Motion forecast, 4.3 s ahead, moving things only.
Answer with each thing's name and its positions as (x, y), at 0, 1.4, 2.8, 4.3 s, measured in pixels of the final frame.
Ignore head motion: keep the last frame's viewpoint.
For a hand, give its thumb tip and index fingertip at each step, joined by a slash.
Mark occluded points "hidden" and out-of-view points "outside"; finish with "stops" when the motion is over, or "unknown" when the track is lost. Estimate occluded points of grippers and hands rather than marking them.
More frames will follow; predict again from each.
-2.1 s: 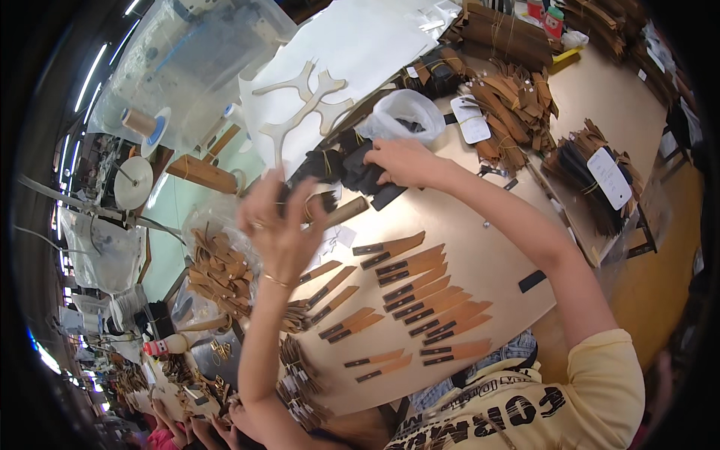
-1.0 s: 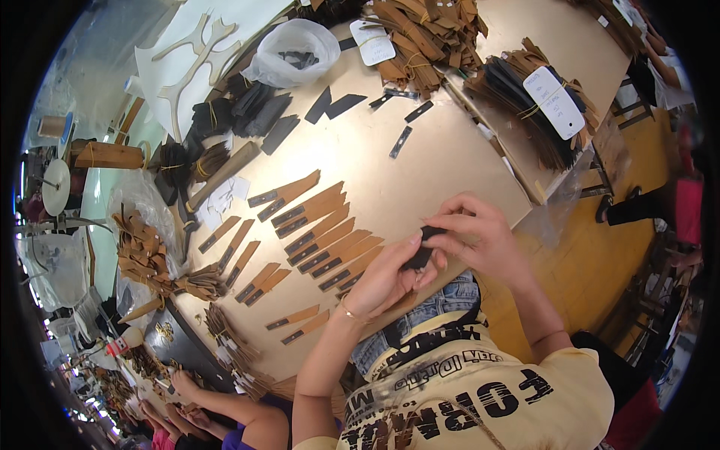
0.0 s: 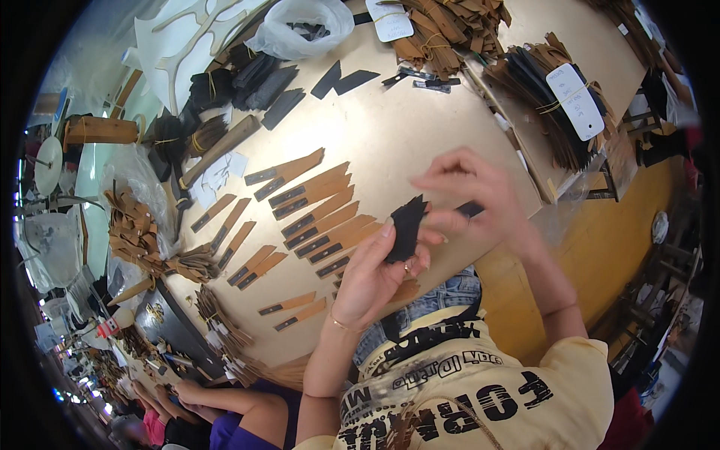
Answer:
stack of black leather pieces: (405, 229) (380, 215) (426, 234) (363, 228)
black leather piece: hidden (449, 204) (428, 174) (428, 174)
left hand: (385, 220)/(423, 215) (391, 214)/(403, 206) (407, 229)/(439, 231) (343, 229)/(376, 221)
right hand: (428, 212)/(418, 180) (471, 210)/(472, 204) (476, 233)/(482, 205) (426, 24)/outside

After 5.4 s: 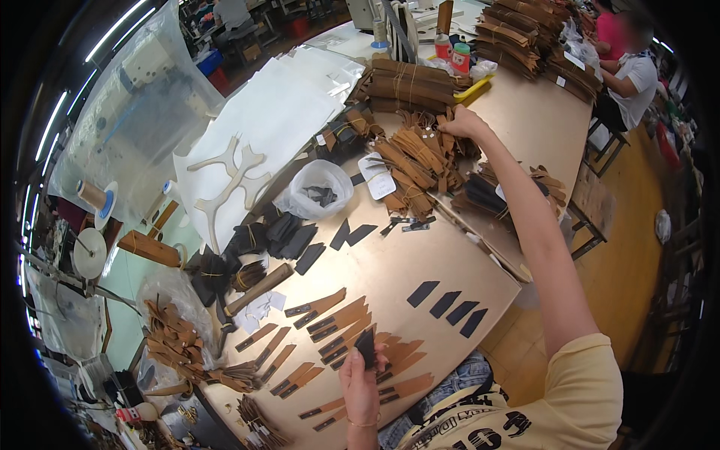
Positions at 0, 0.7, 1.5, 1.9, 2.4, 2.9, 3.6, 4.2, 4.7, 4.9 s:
stack of black leather pieces: (366, 345) (364, 349) (365, 354) (361, 358) (362, 355) (358, 357) (354, 360) stops
bundle of brown leather strips: (452, 121) (464, 132) (473, 140) (473, 140) (473, 140) hidden hidden hidden hidden hidden
bundle of brown leather strips: (421, 147) (421, 147) (417, 143) (446, 96) (457, 119) (449, 109) (446, 126) (461, 127) stops
bundle of tan leather strips: hidden hidden hidden hidden (419, 138) (419, 138) (419, 138) (408, 141) (420, 111) (437, 120)
left hand: (352, 351)/(371, 342) (351, 354)/(368, 343) (350, 357)/(368, 345) (347, 359)/(367, 349) (348, 359)/(366, 348) (345, 359)/(365, 351) (340, 363)/(360, 355) (339, 362)/(358, 353) stops
right hand: (435, 124)/(457, 114) (451, 142)/(454, 120) (412, 160)/(423, 143) (448, 111)/(454, 112) (428, 162)/(439, 133) (448, 124)/(454, 93) (444, 135)/(437, 136) (400, 156)/(398, 125) (423, 122)/(425, 94) (413, 160)/(404, 135)

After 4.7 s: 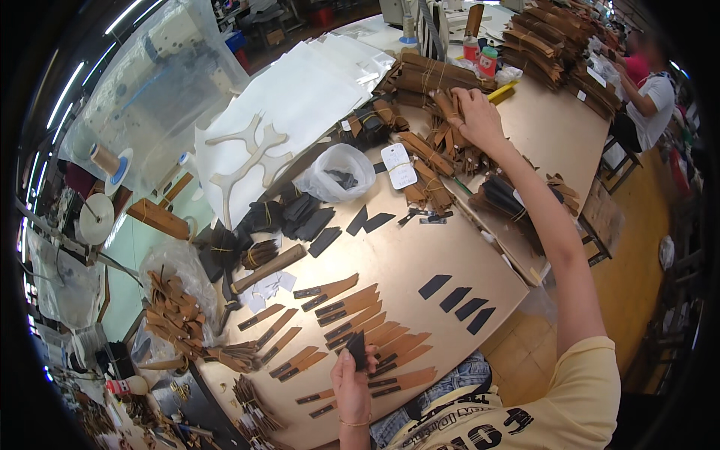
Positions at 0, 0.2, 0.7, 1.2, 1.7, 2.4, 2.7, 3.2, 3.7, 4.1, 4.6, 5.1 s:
stack of black leather pieces: (357, 349) (355, 350) (355, 355) (393, 350) (404, 345) (373, 340) (392, 335) (404, 320) (408, 336) (397, 340) (400, 344) (416, 344)
bundle of tan leather strips: (447, 108) (462, 118) (462, 118) hidden hidden hidden hidden hidden hidden hidden hidden hidden
left hand: (343, 351)/(362, 343) (342, 352)/(358, 340) (340, 357)/(363, 349) (379, 352)/(403, 345) (394, 351)/(412, 343) (357, 343)/(379, 333) (377, 338)/(399, 329) (388, 322)/(415, 319) (390, 333)/(413, 329) (381, 339)/(402, 331) (384, 342)/(406, 335) (403, 340)/(424, 337)
right hand: (448, 119)/(452, 92) (434, 155)/(429, 130) (438, 170)/(426, 167) (404, 326)/(392, 309) (414, 351)/(414, 341) (424, 266)/(423, 260) (434, 272)/(430, 264) (420, 308)/(411, 291) (435, 340)/(436, 334) (501, 322)/(503, 317) (489, 322)/(495, 313) (430, 341)/(424, 326)

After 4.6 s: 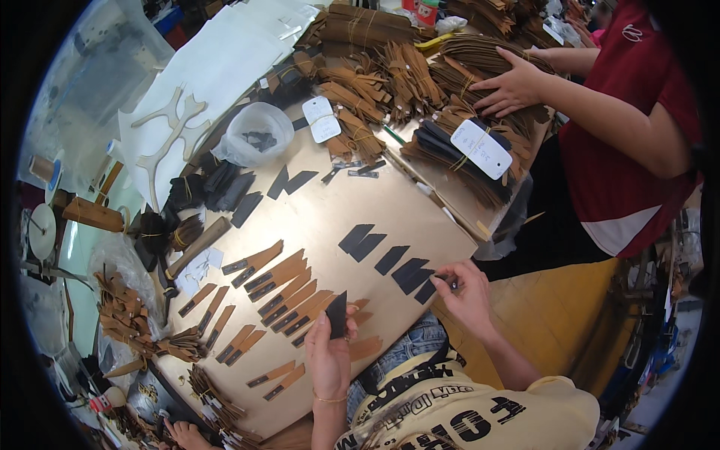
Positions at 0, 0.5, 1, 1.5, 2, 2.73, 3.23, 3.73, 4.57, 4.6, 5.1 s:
stack of black leather pieces: (336, 315) (354, 314) hidden hidden hidden hidden hidden hidden hidden hidden hidden
black leather piece: hidden hidden (302, 238) (297, 196) (297, 189) (282, 218) stops
black leather piece: (278, 182) (278, 182) (278, 182) (278, 182) (278, 182) (280, 191) (336, 234) (355, 238) (338, 229) stops
black leather piece: (299, 181) (299, 181) (299, 181) (299, 181) (300, 182) (281, 214) stops
left hand: (319, 315)/(342, 304) (339, 311)/(363, 305) (306, 317)/(314, 300) (288, 328)/(291, 313) (281, 325)/(281, 310) (290, 335)/(288, 321) (298, 333)/(294, 317) (315, 341)/(310, 325) (298, 344)/(290, 328) stops
right hand: (437, 282)/(443, 272) (367, 310)/(359, 293) (332, 229)/(327, 221) (316, 188)/(314, 170) (317, 181)/(320, 166) (292, 189)/(298, 175) (348, 224)/(352, 218) (368, 230)/(370, 224) (256, 200)/(267, 183) (254, 197)/(263, 180) (250, 185)/(253, 171)

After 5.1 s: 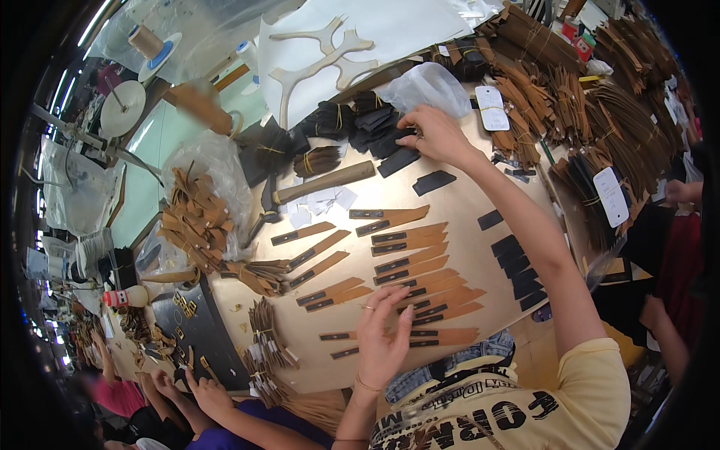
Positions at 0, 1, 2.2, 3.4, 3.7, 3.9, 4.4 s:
thick stack of black leather pieces: (368, 102) (372, 101) (444, 279) (403, 290) stops
left hand: (409, 308)/(406, 290) (398, 283)/(395, 265) (430, 279)/(443, 262) (391, 290)/(401, 271) stops
right hand: (399, 139)/(405, 127) (396, 104)/(383, 93) (485, 262)/(485, 250) (496, 206)/(497, 200) (498, 220)/(501, 197) (501, 226)/(502, 209) (503, 198)/(505, 187)

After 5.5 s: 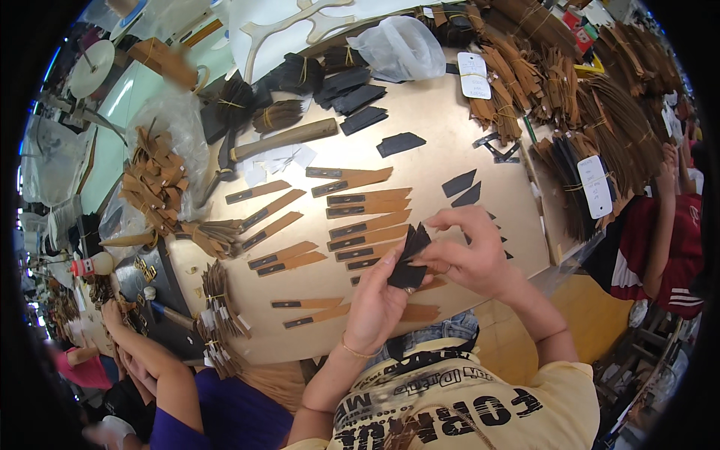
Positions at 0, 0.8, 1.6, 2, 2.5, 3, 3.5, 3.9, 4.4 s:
thick stack of black leather pieces: (409, 258) (363, 255) (324, 268) (328, 268) (381, 247) (387, 271) (335, 261) (363, 252) (391, 259)
black leather piece: (401, 145) (401, 145) (400, 151) (361, 122) hidden hidden hidden hidden hidden
black leather piece: (401, 142) (401, 142) (398, 147) (360, 119) hidden hidden hidden hidden hidden
left hand: (387, 254)/(413, 238) (346, 255)/(364, 234) (307, 270)/(322, 245) (308, 270)/(326, 244) (356, 245)/(387, 225) (373, 264)/(380, 241) (321, 260)/(330, 236) (349, 252)/(360, 228) (375, 254)/(389, 230)
right hand: (422, 265)/(421, 247) (458, 159)/(465, 150) (401, 148)/(407, 137) (362, 117)/(366, 105) (395, 255)/(382, 215) (397, 281)/(401, 263) (437, 139)/(437, 131) (445, 142)/(445, 125) (410, 261)/(410, 244)

